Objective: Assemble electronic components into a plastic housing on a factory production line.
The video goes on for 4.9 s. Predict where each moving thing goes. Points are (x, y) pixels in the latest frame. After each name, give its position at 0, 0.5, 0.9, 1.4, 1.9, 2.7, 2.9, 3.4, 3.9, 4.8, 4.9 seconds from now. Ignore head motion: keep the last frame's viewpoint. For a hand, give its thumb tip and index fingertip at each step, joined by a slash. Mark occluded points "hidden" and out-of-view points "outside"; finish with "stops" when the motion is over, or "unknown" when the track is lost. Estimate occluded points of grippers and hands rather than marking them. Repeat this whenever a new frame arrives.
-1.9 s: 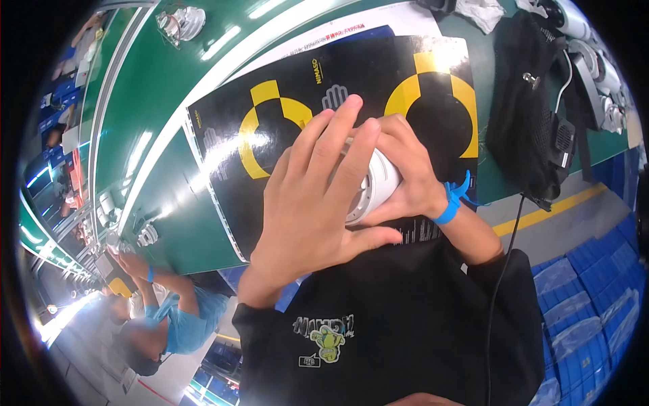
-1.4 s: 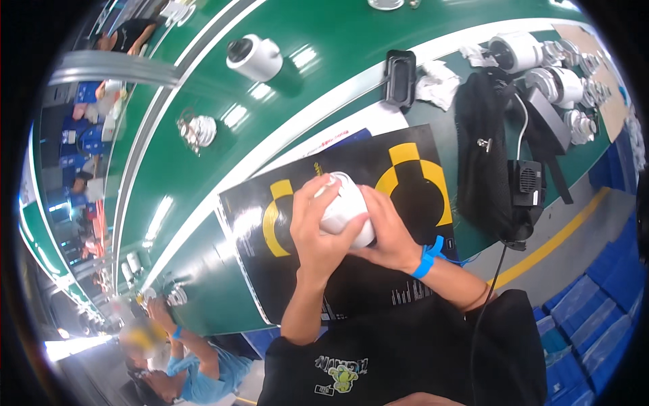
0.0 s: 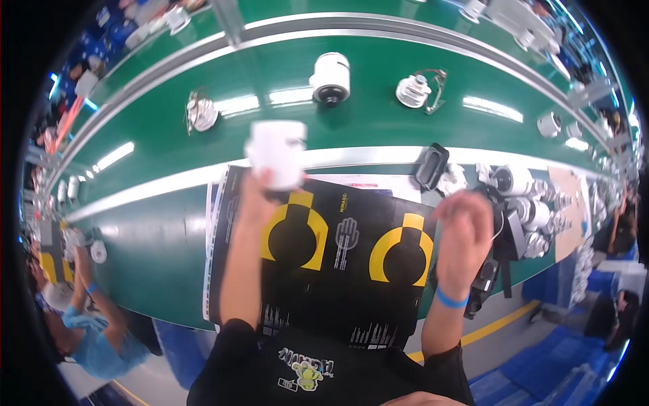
white cylindrical plastic housing: (277, 155) (293, 185) (281, 183) (243, 176) (249, 179) (247, 231) (252, 244) (271, 266) (280, 267) (295, 258) (300, 261)
white motor module with wired circuit boards: (414, 91) (427, 83) (457, 74) (362, 242) (365, 253) (384, 246) (427, 230) (412, 245) (391, 259) (383, 260) (384, 260)
left hand: (267, 167)/(278, 146) (328, 210)/(307, 173) (316, 202)/(289, 171) (228, 181)/(260, 161) (235, 180)/(265, 159) (254, 253)/(285, 182) (253, 259)/(293, 190) (258, 246)/(315, 219) (255, 250)/(313, 225) (257, 251)/(306, 214) (265, 249)/(309, 218)
right hand: (456, 216)/(460, 200) (388, 85)/(421, 76) (417, 79)/(437, 68) (335, 269)/(340, 237) (376, 269)/(387, 253) (506, 246)/(495, 248) (530, 250)/(513, 241) (352, 301)/(349, 288) (325, 303)/(326, 289) (325, 309)/(321, 296) (325, 305)/(320, 295)

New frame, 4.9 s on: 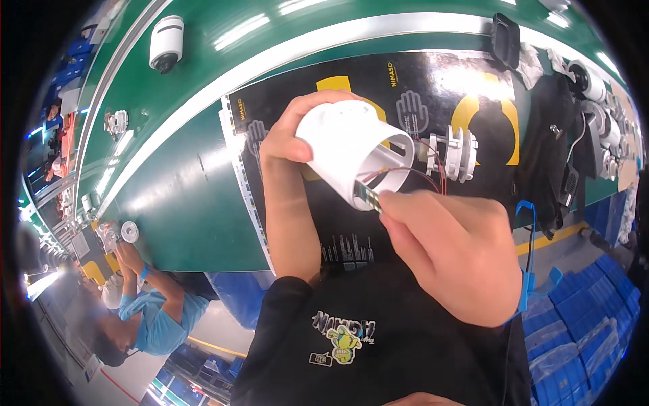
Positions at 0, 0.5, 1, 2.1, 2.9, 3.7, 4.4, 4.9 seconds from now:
white cylindrical plastic housing: (353, 152) (359, 147) (366, 148) (386, 168) (377, 154) (405, 127) (406, 112) (405, 110)
white motor module with wired circuit boards: (452, 154) hidden hidden (460, 155) (429, 173) hidden hidden hidden
left hand: (297, 152)/(354, 101) (319, 151)/(364, 95) (316, 157)/(359, 94) (364, 222)/(394, 128) (357, 159)/(373, 110) (406, 129)/(385, 92) (406, 123)/(388, 87) (402, 124)/(390, 88)
right hand: (396, 221)/(391, 207) (379, 140)/(397, 73) (383, 205)/(348, 93) (447, 230)/(456, 189) (451, 225)/(455, 208) (465, 141)/(458, 117) (478, 115)/(465, 102) (458, 110)/(452, 96)

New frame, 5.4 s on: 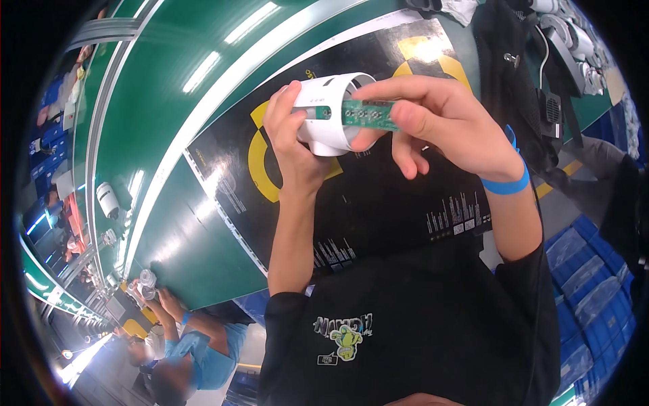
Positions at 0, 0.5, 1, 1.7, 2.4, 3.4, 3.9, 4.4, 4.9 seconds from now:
white cylindrical plastic housing: (335, 115) (344, 118) (352, 116) (367, 133) (374, 111) (348, 114) (332, 121) (316, 145) (329, 148)
white motor module with wired circuit boards: hidden (421, 140) (409, 156) (425, 177) (418, 151) (359, 124) (312, 125) (291, 148) (301, 150)
left hand: (340, 116)/(301, 111) (347, 123)/(307, 115) (348, 123)/(309, 87) (360, 137)/(350, 119) (355, 126)/(332, 107) (360, 124)/(298, 101) (317, 223)/(195, 100) (309, 157)/(296, 111) (324, 159)/(318, 109)
right hand: (392, 108)/(360, 105) (389, 142)/(365, 84) (383, 122)/(367, 86) (376, 138)/(366, 90) (434, 178)/(411, 171) (337, 173)/(362, 71) (323, 175)/(339, 20) (309, 187)/(286, 66) (320, 182)/(290, 62)

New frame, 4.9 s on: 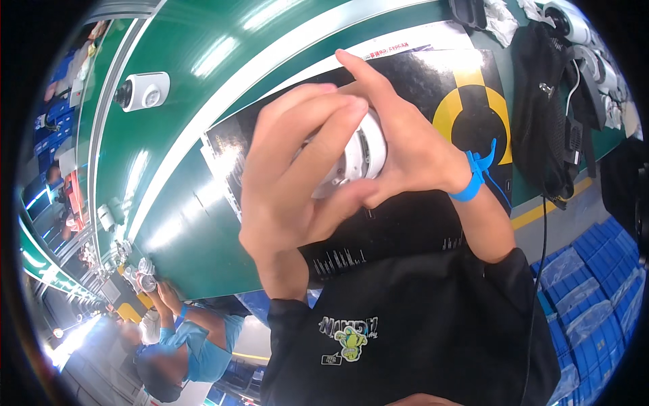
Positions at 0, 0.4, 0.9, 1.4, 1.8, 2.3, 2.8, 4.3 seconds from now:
white cylindrical plastic housing: (347, 148) (356, 141) (325, 105) outside outside stops
white cylindrical plastic housing: hidden hidden outside outside outside outside (265, 62) (258, 56)
white motor module with wired circuit boards: (340, 152) (352, 145) hidden hidden hidden hidden hidden hidden
left hand: (363, 165)/(369, 112) (399, 171)/(380, 82) (362, 78)/(339, 37) unknown
right hand: (350, 187)/(337, 56) (343, 181)/(358, 43) (346, 142)/(383, 47) (326, 124)/(324, 85) (315, 123)/(312, 85) (334, 118)/(330, 83) unknown

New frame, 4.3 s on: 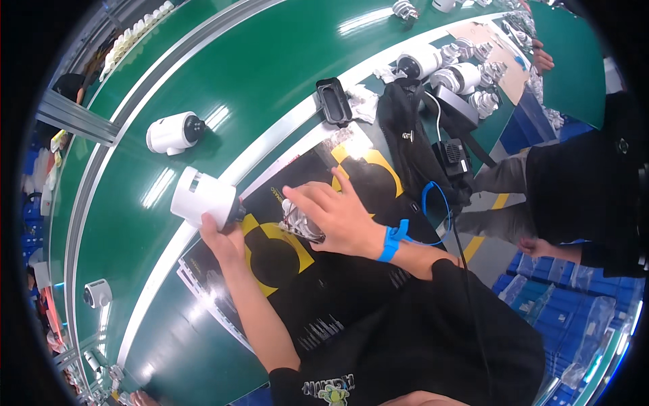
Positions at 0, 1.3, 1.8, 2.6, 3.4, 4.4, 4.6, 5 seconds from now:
white cylindrical plastic housing: (206, 200) (195, 221) (229, 222) (270, 254) (271, 256) (274, 248) (274, 245) (277, 244)
white motor module with wired circuit boards: (302, 218) (330, 220) (346, 200) (321, 185) (314, 189) (307, 185) stops
left hand: (200, 217)/(198, 194) (209, 212)/(199, 193) (263, 249)/(223, 192) (253, 287)/(264, 216) (250, 287)/(264, 218) (263, 279)/(268, 212) stops
right hand: (314, 241)/(286, 189) (354, 227)/(360, 229) (427, 154)/(424, 145) (330, 270)/(322, 260) (325, 282)/(317, 272) (312, 281)/(273, 231) (301, 280)/(254, 216) (291, 269)/(253, 216)

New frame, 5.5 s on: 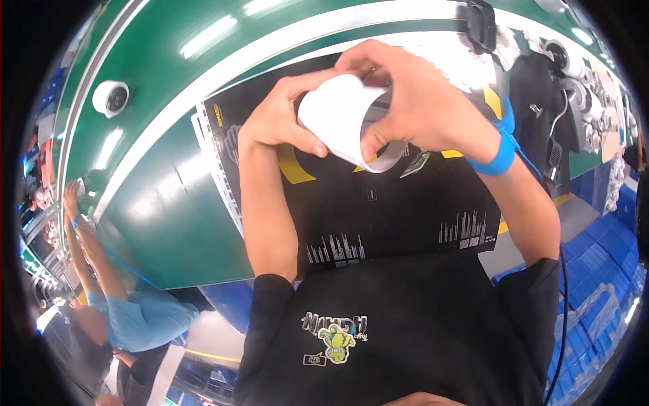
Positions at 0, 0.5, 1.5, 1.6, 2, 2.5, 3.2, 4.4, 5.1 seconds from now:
white cylindrical plastic housing: (350, 122) (366, 145) (373, 113) (350, 132) (344, 114) (362, 122) (356, 122) (367, 122) (377, 135)
white motor module with wired circuit boards: (444, 93) (439, 106) (458, 114) (440, 120) (411, 169) (453, 131) hidden (434, 161) (446, 174)
left hand: (323, 158)/(353, 83) (348, 198)/(362, 94) (371, 114)/(346, 76) (341, 115)/(308, 107) (345, 111)/(308, 96) (362, 129)/(342, 109) (359, 128)/(340, 116) (355, 125)/(358, 111) (371, 142)/(379, 129)
right hand: (362, 149)/(347, 71) (439, 228)/(470, 157) (476, 192)/(469, 187) (481, 212)/(470, 197) (454, 159)/(438, 148) (435, 153)/(422, 129) (410, 163)/(403, 132) (415, 151)/(398, 100) (407, 163)/(407, 110)

